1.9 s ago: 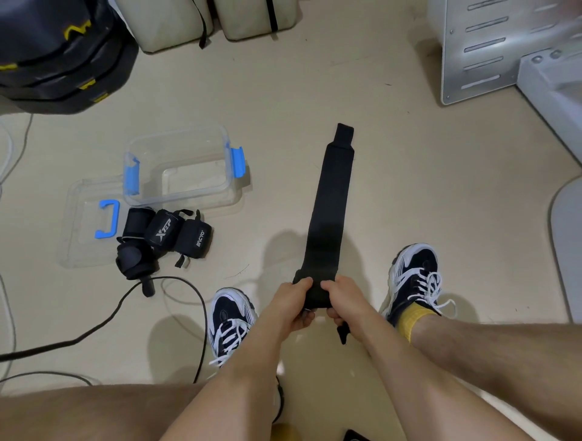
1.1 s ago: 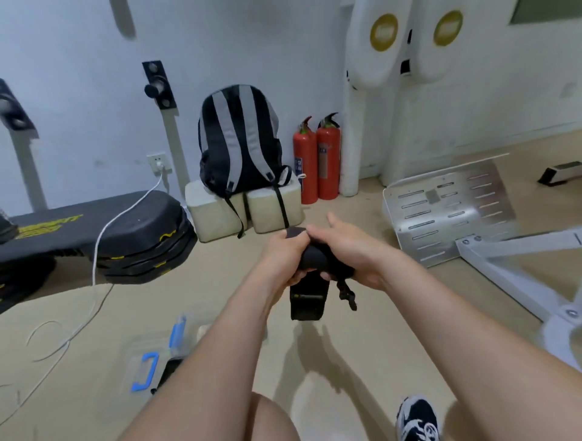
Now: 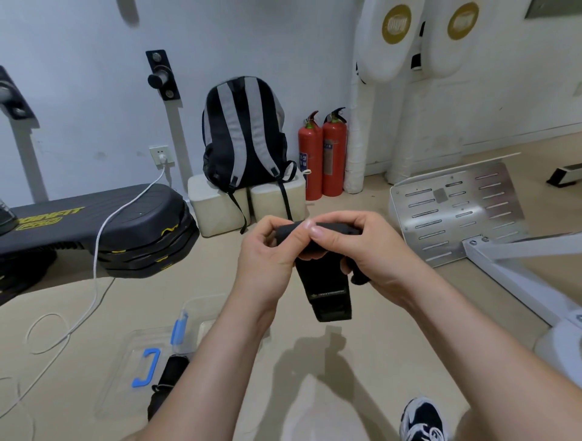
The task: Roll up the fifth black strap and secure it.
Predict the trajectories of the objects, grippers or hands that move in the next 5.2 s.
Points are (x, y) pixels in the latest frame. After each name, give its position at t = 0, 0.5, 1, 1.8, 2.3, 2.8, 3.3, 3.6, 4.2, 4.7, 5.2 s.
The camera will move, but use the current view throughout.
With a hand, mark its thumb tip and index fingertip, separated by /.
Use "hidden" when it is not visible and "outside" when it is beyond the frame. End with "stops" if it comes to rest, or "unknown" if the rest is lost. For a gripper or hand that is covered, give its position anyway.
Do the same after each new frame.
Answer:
long black wrist strap: (323, 259) (327, 232) (315, 256) (343, 250) (330, 259) (329, 261) (332, 268) (323, 265) (329, 261) stops
left hand: (311, 223)/(302, 231) (303, 208)/(307, 232) (316, 222)/(314, 213) (252, 238)/(263, 224) (317, 229)/(317, 206) (310, 239)/(322, 205) (325, 251)/(322, 223) (317, 244)/(313, 212) (320, 239)/(315, 204) (338, 245)/(328, 211) (324, 244)/(326, 209)
right hand: (309, 227)/(304, 228) (309, 216)/(330, 194) (311, 239)/(317, 213) (331, 236)/(336, 214) (324, 236)/(312, 217) (327, 203)/(310, 218) (327, 252)/(326, 223) (321, 222)/(313, 226) (325, 215)/(314, 221) (326, 224)/(318, 219) (318, 211)/(310, 222)

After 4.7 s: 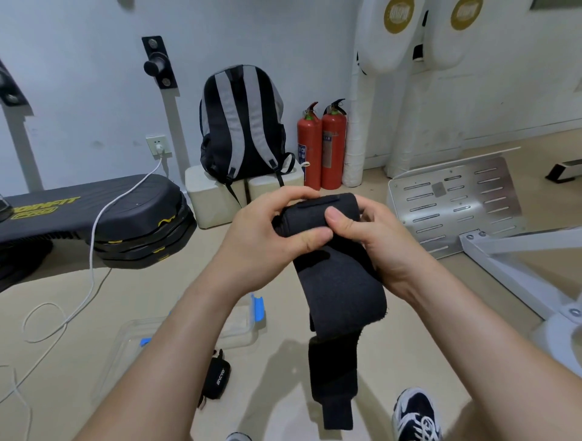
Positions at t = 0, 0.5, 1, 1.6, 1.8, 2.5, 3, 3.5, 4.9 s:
long black wrist strap: (327, 250) (328, 251) (324, 249) (326, 243) (330, 240) (330, 240) (325, 233) (362, 253) (325, 239)
left hand: (333, 233)/(324, 199) (319, 233)/(322, 197) (323, 237)/(321, 199) (331, 234)/(325, 197) (331, 248)/(327, 189) (315, 257)/(315, 220) (313, 254)/(308, 221) (345, 314)/(327, 348) (301, 256)/(308, 252)
right hand: (321, 212)/(314, 208) (314, 199)/(306, 210) (322, 211)/(307, 200) (334, 207)/(316, 200) (331, 210)/(318, 207) (314, 203)/(306, 233) (333, 209)/(322, 209) (374, 194)/(379, 161) (335, 208)/(331, 188)

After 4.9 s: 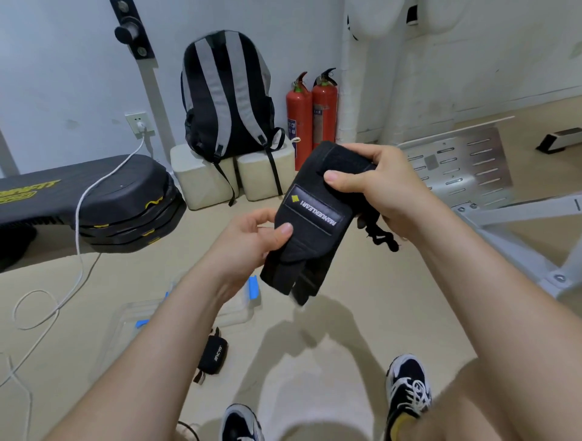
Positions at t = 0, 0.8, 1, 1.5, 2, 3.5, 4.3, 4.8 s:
long black wrist strap: (316, 211) (312, 207) (316, 200) (317, 201) (309, 222) (296, 221) (301, 204) (314, 214)
left hand: (291, 230)/(299, 225) (295, 225)/(311, 222) (296, 219)/(313, 218) (300, 260)/(310, 231) (303, 227)/(308, 209) (294, 194)/(290, 210) (289, 194)/(297, 212) (250, 186)/(258, 174)
right hand: (326, 178)/(321, 157) (315, 168)/(304, 171) (321, 162)/(308, 167) (338, 154)/(314, 158) (308, 172)/(304, 179) (294, 215)/(319, 158) (311, 181)/(307, 182) (318, 181)/(309, 180)

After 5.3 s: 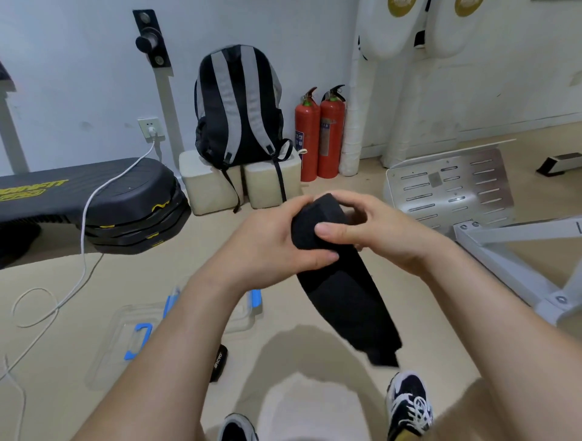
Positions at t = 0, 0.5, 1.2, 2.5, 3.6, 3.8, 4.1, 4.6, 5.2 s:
long black wrist strap: (327, 241) (307, 215) (316, 228) (318, 222) (320, 240) (323, 239) (325, 241) (352, 222) (337, 225)
left hand: (343, 254)/(336, 206) (311, 222)/(298, 160) (307, 233)/(305, 177) (313, 221)/(306, 176) (316, 256)/(317, 189) (317, 258)/(320, 191) (329, 268)/(326, 205) (308, 281)/(362, 208) (308, 259)/(328, 261)
right hand: (313, 227)/(306, 207) (305, 239)/(297, 235) (308, 200)/(296, 227) (308, 240)/(301, 240) (311, 207)/(294, 233) (309, 217)/(300, 227) (316, 231)/(302, 225) (337, 204)/(329, 197) (327, 215)/(332, 191)

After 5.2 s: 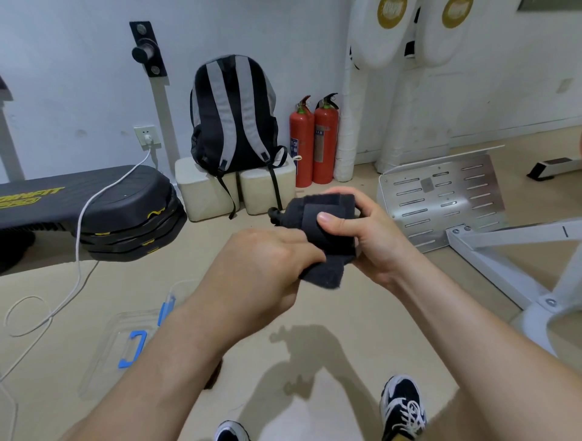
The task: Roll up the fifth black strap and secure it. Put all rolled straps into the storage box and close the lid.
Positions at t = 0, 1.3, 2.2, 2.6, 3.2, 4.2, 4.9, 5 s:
long black wrist strap: (323, 232) (303, 257) (294, 235) (299, 230) (295, 231) (205, 315) (246, 301) (249, 297)
clear storage box with blue latches: (186, 295) (186, 295) (186, 295) (186, 295) (186, 295) (186, 295) (186, 295) (190, 270)
left hand: (293, 265)/(314, 267) (293, 234)/(287, 234) (304, 212)/(278, 224) (294, 226)/(303, 212) (291, 224)/(292, 196) (194, 254)/(199, 294) (174, 319)/(163, 312) (173, 320)/(171, 319)
right hand: (314, 222)/(319, 199) (311, 247)/(283, 225) (271, 276)/(294, 192) (309, 244)/(288, 194) (305, 236)/(282, 194) (171, 281)/(196, 275) (239, 310)/(251, 291) (244, 308)/(250, 286)

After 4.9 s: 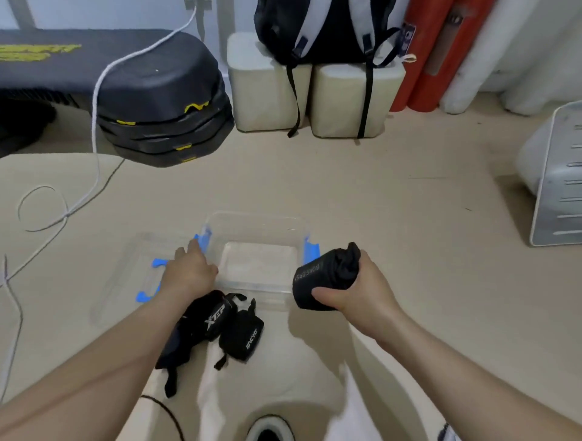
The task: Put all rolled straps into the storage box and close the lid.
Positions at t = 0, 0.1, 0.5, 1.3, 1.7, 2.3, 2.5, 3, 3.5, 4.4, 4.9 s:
long black wrist strap: (324, 277) (327, 271) (368, 269) (352, 276) (361, 270) stops
clear storage box with blue latches: (257, 255) (261, 255) (338, 294) (335, 292) (343, 289) stops
rolled black strap with small white lettering: (242, 335) (242, 335) (242, 335) (242, 335) (242, 335) (243, 329) (248, 321) (366, 303) (363, 309) (361, 307) hidden
rolled black XTEP strap: (212, 316) (212, 316) (212, 316) (212, 316) (212, 316) (212, 316) (212, 316) (223, 301) (263, 260) (347, 276) (342, 274)
left hand: (209, 267)/(195, 251) (208, 266)/(205, 263) (290, 303)/(284, 253) (295, 312)/(296, 313) (208, 314)/(224, 308) (241, 344)/(233, 329) (230, 326)/(242, 328) (232, 319)/(223, 284) (278, 281)/(256, 237) (337, 278)/(347, 256) (337, 275)/(368, 260)
right hand: (313, 291)/(333, 261) (319, 287)/(331, 253) (367, 288)/(368, 246) (362, 285)/(363, 263) (298, 285)/(287, 281) (220, 328)/(238, 320) (229, 326)/(234, 302) (365, 310)/(376, 285) (372, 307)/(376, 283) (362, 304)/(362, 298) (375, 294)/(367, 279)

